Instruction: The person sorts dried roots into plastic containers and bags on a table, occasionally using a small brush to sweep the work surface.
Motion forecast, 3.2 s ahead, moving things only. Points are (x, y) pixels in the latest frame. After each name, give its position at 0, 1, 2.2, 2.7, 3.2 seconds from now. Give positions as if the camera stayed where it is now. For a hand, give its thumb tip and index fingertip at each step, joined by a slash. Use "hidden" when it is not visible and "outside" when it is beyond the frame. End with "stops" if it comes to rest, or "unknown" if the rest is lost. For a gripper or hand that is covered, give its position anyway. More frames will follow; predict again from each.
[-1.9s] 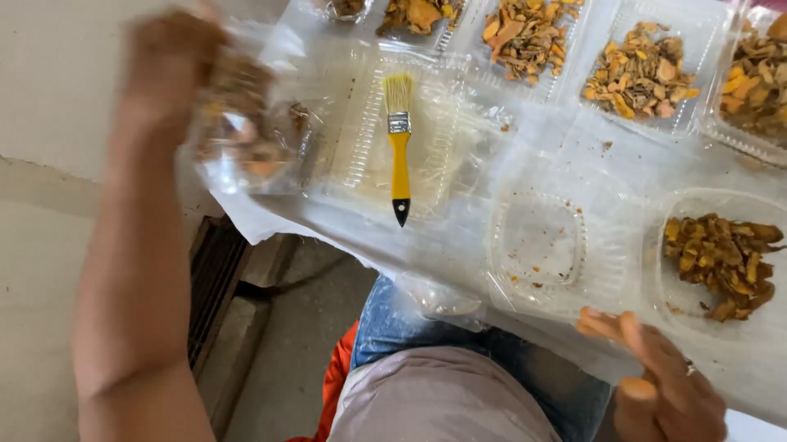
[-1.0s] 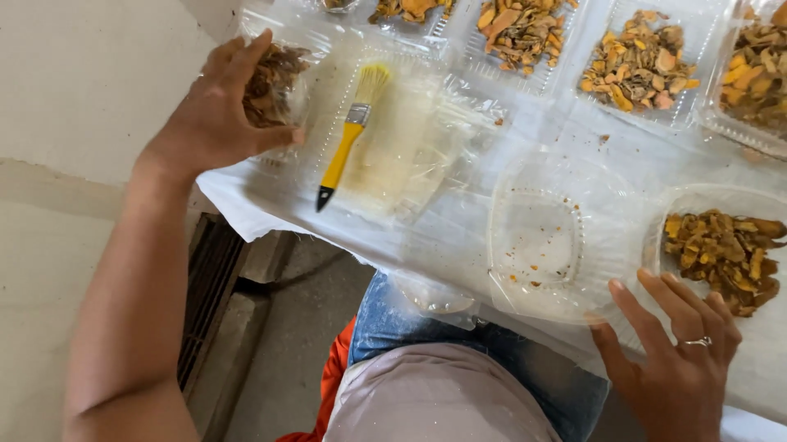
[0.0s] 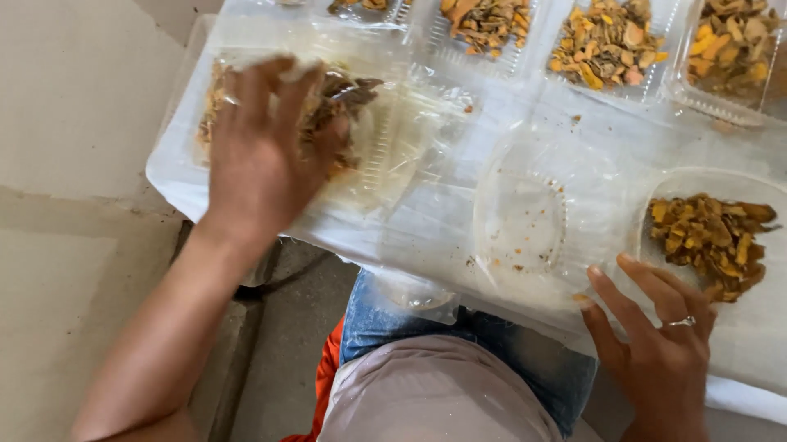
zip bag filled with dark root slices: (322, 117) (343, 118) stops
clear zip bag for orange root pieces: hidden (710, 327) outside (773, 367) (749, 378)
left hand: (340, 117)/(317, 70) (654, 421)/(686, 393) (759, 268)/outside (688, 257)/(721, 288) (686, 352)/(684, 359)
right hand: (590, 295)/(593, 276) (783, 325)/(668, 266) unknown

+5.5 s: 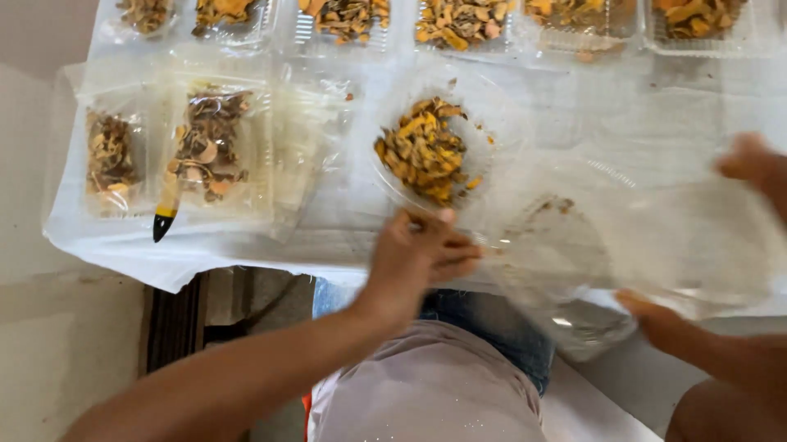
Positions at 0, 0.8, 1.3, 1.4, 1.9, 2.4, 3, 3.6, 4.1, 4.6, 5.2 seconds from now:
clear zip bag for orange root pieces: (682, 252) (584, 186) (578, 179) (574, 178) (572, 176) (571, 175) (558, 164) (587, 157) (634, 168) (585, 162) (571, 153)
rounded clear container of orange root pieces: (443, 147) (461, 161) stops
empty rounded clear container with crumbs: (563, 239) (596, 158) stops
left hand: (453, 213)/(445, 220) (409, 184)/(439, 165) (438, 188)/(449, 190) (446, 188)/(451, 194) (433, 205)/(447, 151) (435, 182)/(449, 176) (518, 168)/(486, 164) (547, 133)/(583, 84) (453, 197)/(504, 167) (467, 205)/(479, 206) (493, 151)/(512, 130)
right hand: (638, 336)/(730, 150) (549, 227)/(566, 119) (548, 229)/(561, 123) (542, 228)/(556, 123) (543, 230)/(555, 123) (538, 227)/(555, 124) (525, 217)/(559, 106) (556, 198)/(620, 82) (602, 239)/(680, 99) (553, 224)/(601, 103) (538, 209)/(594, 84)

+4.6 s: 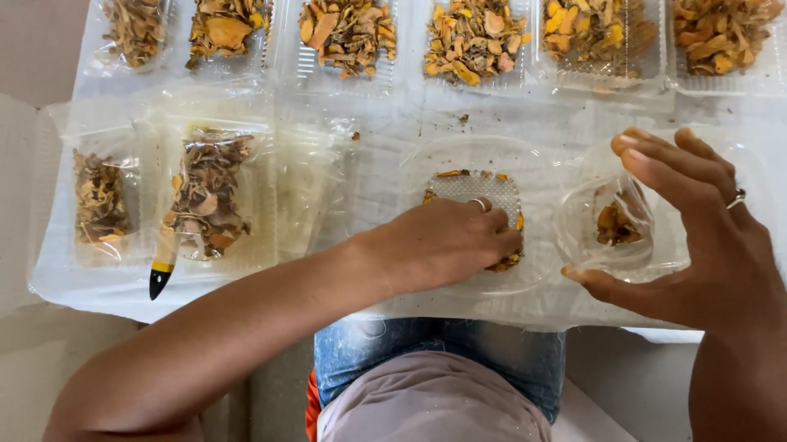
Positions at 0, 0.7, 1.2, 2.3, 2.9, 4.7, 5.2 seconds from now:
clear zip bag for orange root pieces: (611, 219) (596, 208) (580, 205) (709, 221) (610, 210) (711, 190) (605, 175)
left hand: (479, 245)/(491, 247) (521, 220)/(542, 199) (567, 201)/(579, 155) (464, 229)/(492, 198) (442, 230)/(465, 228) (474, 209)/(500, 203) (495, 254)/(527, 250)
right hand: (575, 276)/(632, 162) (557, 259)/(624, 142) (546, 254)/(598, 140) (652, 273)/(749, 143) (565, 256)/(601, 157) (671, 225)/outside (561, 215)/(631, 122)

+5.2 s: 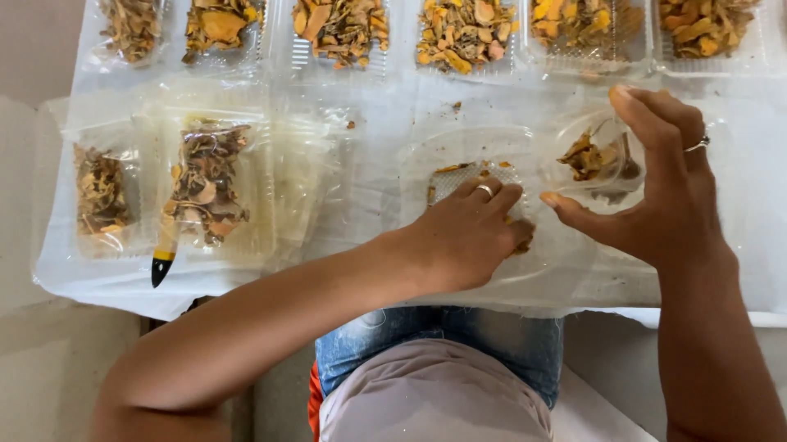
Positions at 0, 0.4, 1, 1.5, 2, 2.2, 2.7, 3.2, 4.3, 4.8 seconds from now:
clear zip bag for orange root pieces: (598, 156) (601, 155) (600, 159) (596, 167) (633, 162) (624, 159) (585, 168) (588, 168) (585, 172) (576, 174)
left hand: (493, 239)/(525, 235) (455, 243)/(468, 214) (438, 245)/(452, 250) (541, 173)/(547, 163) (607, 119)/(667, 109) (471, 199)/(489, 182) (465, 247)/(475, 246) (426, 258)/(434, 267) (412, 242)/(430, 249) (429, 228)/(444, 231)
right hand: (556, 199)/(622, 101) (563, 198)/(628, 99) (562, 204)/(626, 105) (559, 218)/(627, 111) (591, 198)/(675, 98) (577, 204)/(677, 97) (542, 204)/(601, 108) (552, 205)/(609, 110) (549, 210)/(603, 116) (541, 217)/(591, 122)

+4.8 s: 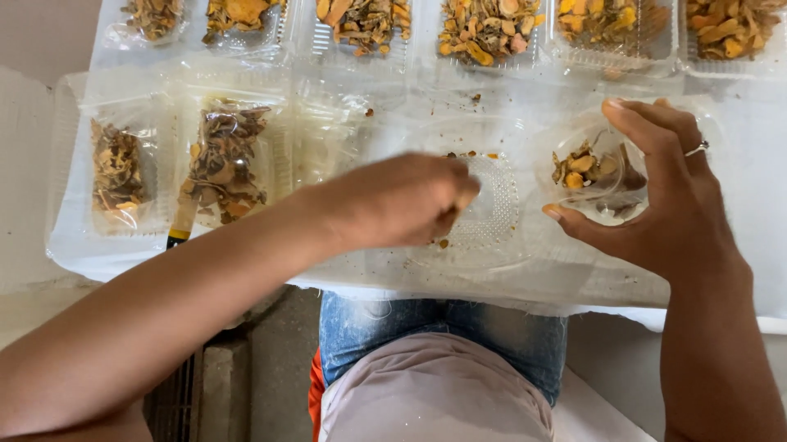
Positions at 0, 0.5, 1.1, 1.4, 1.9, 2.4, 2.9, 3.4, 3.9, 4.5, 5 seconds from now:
clear zip bag for orange root pieces: (595, 169) (617, 163) (604, 159) (579, 171) (572, 171) (570, 172) (567, 173) stops
left hand: (445, 219)/(460, 223) (572, 117)/(564, 149) (451, 161)/(486, 153) (446, 178)/(481, 165) (433, 183)/(430, 164) (437, 207)/(409, 176) (433, 226)/(406, 215) (424, 222)/(416, 207) (398, 222)/(418, 217) (408, 209)/(410, 230) (406, 212)/(404, 218)
right hand: (557, 212)/(614, 117) (571, 202)/(643, 94) (567, 203)/(639, 98) (540, 209)/(589, 119) (538, 210)/(582, 116) (536, 212)/(579, 117) stops

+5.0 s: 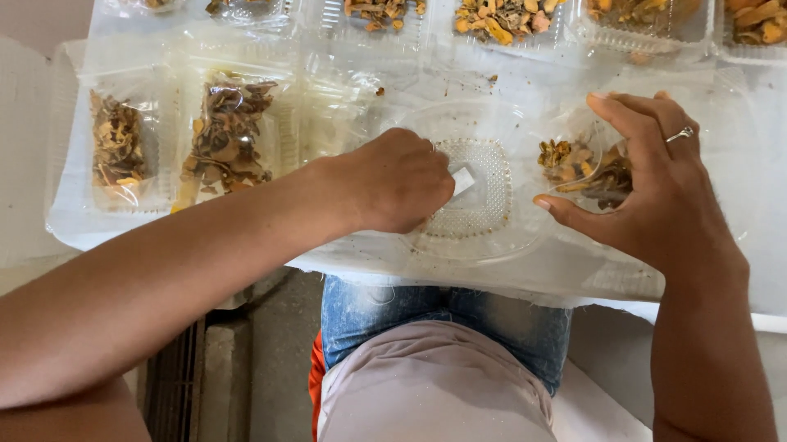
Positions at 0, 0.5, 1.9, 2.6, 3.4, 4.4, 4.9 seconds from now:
clear zip bag for orange root pieces: (584, 166) (589, 164) (583, 167) (583, 172) (613, 176) (580, 173) (578, 177)
left hand: (415, 197)/(412, 203) (477, 172)/(450, 183) (418, 210)/(417, 212) (411, 203)/(417, 220) (564, 138)/(565, 168) (407, 193)/(409, 204) (417, 203)/(416, 215)
right hand: (548, 204)/(599, 103) (555, 208)/(611, 104) (545, 203)/(605, 107) (542, 209)/(605, 115) (561, 212)/(633, 105) (543, 211)/(603, 113) (541, 219)/(595, 119)

